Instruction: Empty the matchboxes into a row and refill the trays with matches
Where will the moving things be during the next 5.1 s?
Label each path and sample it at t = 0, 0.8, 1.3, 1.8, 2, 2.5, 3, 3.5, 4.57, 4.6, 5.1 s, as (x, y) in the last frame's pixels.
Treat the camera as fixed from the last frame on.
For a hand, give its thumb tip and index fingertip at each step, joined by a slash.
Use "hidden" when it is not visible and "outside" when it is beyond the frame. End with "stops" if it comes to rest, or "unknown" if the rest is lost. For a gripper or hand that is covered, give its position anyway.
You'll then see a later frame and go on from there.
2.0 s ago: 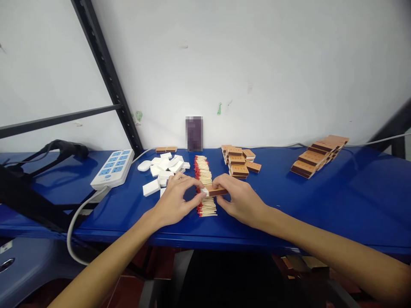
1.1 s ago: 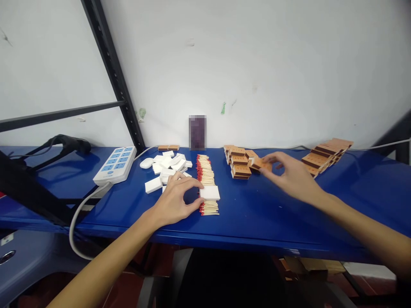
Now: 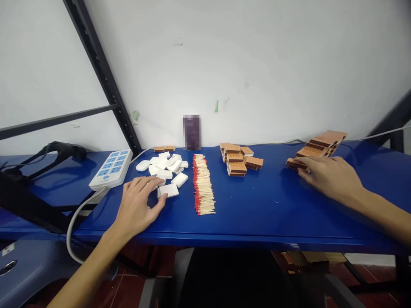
brown matchbox sleeve: (297, 163) (229, 179) (215, 160) (204, 148) (201, 152) (202, 154) (208, 150) (248, 135) (250, 150) stops
white matchbox tray: hidden (214, 182) (203, 163) (199, 148) (197, 154) (197, 155) (197, 155) (194, 148) (179, 147) (180, 147) (185, 154)
left hand: (164, 194)/(165, 183) (220, 191)/(219, 176) (210, 170)/(209, 154) (199, 152)/(202, 150) (198, 153)/(200, 153) (196, 157)/(198, 153) (193, 157)/(194, 154) (190, 149)/(192, 146) (185, 145)/(183, 145) (187, 144)/(185, 144) (188, 155)/(188, 153)
right hand: (300, 168)/(295, 163) (235, 181)/(222, 179) (220, 169)/(215, 146) (207, 153)/(208, 150) (205, 156)/(204, 152) (205, 158)/(202, 153) (212, 154)/(209, 149) (246, 135)/(252, 136) (293, 170)/(292, 166) (292, 170)/(292, 166) (292, 164)/(290, 159)

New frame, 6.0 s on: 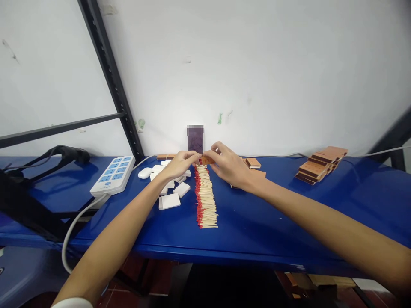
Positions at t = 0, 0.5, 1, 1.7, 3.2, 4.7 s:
brown matchbox sleeve: (207, 160) (205, 165) (208, 169) (224, 155) (273, 175) (273, 175)
white matchbox tray: (200, 160) (199, 165) (200, 169) (201, 168) (172, 161) hidden
brown matchbox sleeve: (306, 177) (306, 177) (306, 177) (306, 177) (299, 172) (260, 160)
left hand: (202, 154)/(199, 164) (200, 165)/(201, 165) (199, 171)/(200, 169) (198, 170)/(198, 168) (176, 159)/(173, 160) (194, 158)/(196, 151)
right hand: (215, 161)/(203, 158) (206, 169)/(201, 165) (211, 173)/(207, 167) (224, 159)/(223, 155) (295, 174)/(290, 169) (238, 163)/(233, 157)

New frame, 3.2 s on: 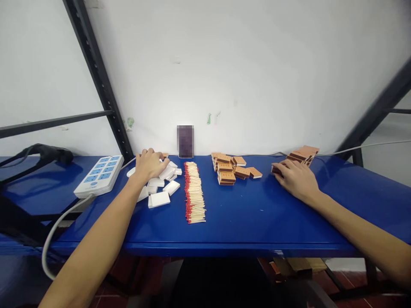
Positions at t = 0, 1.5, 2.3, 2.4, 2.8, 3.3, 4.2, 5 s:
brown matchbox sleeve: (277, 169) (236, 157) (196, 157) (197, 159) (196, 162) (202, 157) (196, 162) (195, 165)
white matchbox tray: hidden (219, 156) (188, 157) (189, 159) (191, 160) (195, 161) (188, 164) (188, 166)
left hand: (166, 158)/(163, 160) (183, 157)/(185, 150) (191, 157)/(191, 164) (188, 154)/(188, 168) (190, 154)/(188, 166) (195, 162)/(205, 152) (194, 167)/(195, 161) (190, 167)/(194, 165)
right hand: (275, 171)/(271, 167) (224, 162)/(219, 155) (197, 156)/(198, 157) (197, 154)/(198, 159) (196, 158)/(196, 162) (200, 152)/(203, 152) (198, 160)/(202, 154) (198, 169)/(193, 164)

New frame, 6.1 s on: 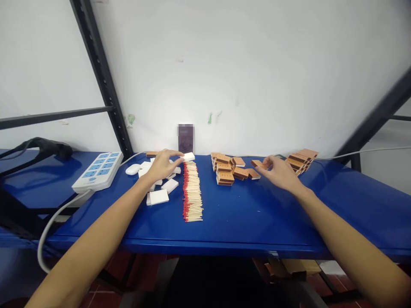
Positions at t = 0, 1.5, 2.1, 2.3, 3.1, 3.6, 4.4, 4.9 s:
white matchbox tray: (188, 157) (174, 161) hidden hidden hidden hidden hidden hidden
brown matchbox sleeve: hidden (274, 161) (208, 152) (205, 158) (202, 163) (200, 173) (221, 175) (259, 161)
white matchbox tray: hidden hidden (198, 157) (198, 157) (193, 159) (190, 172) (192, 182) (193, 180)
left hand: (183, 158)/(185, 156) (180, 161)/(180, 165) (197, 166)/(200, 148) (197, 165)/(201, 153) (194, 171)/(204, 155) (192, 179)/(196, 167) (188, 189)/(190, 181) (190, 186)/(190, 177)
right hand: (255, 167)/(263, 167) (269, 165)/(268, 157) (207, 149)/(210, 151) (204, 154)/(205, 155) (204, 161)/(203, 160) (199, 181)/(195, 169) (219, 181)/(215, 171) (257, 165)/(260, 160)

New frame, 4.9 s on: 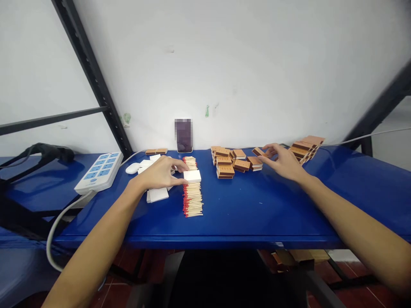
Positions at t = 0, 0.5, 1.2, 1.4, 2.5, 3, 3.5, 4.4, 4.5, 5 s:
white matchbox tray: (192, 176) (187, 160) (175, 163) (175, 165) hidden hidden hidden hidden hidden hidden
brown matchbox sleeve: hidden hidden hidden hidden (293, 151) (293, 150) (284, 141) (195, 157) (197, 156) (194, 159)
left hand: (189, 183)/(189, 173) (183, 166)/(185, 158) (175, 163)/(178, 158) (177, 169)/(182, 163) (175, 162)/(176, 163) (177, 160)/(177, 161) (178, 157)/(179, 153) (189, 162)/(192, 151) stops
right hand: (258, 156)/(261, 151) (253, 157)/(257, 154) (273, 146)/(275, 152) (269, 150)/(270, 153) (290, 157)/(296, 148) (290, 156)/(292, 147) (280, 146)/(277, 138) (202, 161)/(191, 159) (201, 162)/(193, 152) (199, 157)/(200, 157)

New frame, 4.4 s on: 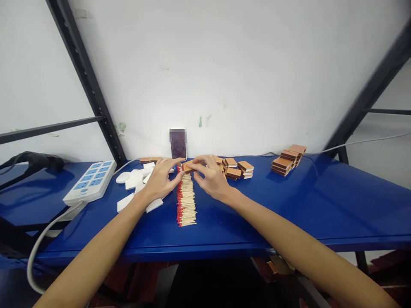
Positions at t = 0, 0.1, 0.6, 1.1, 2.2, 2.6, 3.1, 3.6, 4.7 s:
brown matchbox sleeve: (189, 166) (191, 166) (188, 168) (188, 174) (238, 158) (235, 162) stops
white matchbox tray: (181, 167) (182, 167) (181, 168) (181, 174) (177, 162) (161, 166) (170, 170) (171, 171) hidden
left hand: (183, 171)/(186, 161) (183, 171)/(187, 162) (183, 173)/(188, 163) (182, 177)/(187, 171) (171, 165)/(174, 158) (156, 165)/(158, 160) (167, 166)/(170, 164) (170, 175)/(173, 173) (227, 246)/(237, 239)
right hand: (196, 170)/(185, 169) (195, 171)/(187, 161) (193, 166)/(194, 166) (194, 177)/(194, 173) (240, 160)/(245, 160) (237, 164)/(242, 162) (237, 162)/(235, 162) (215, 179)/(213, 181) (213, 185)/(215, 189)

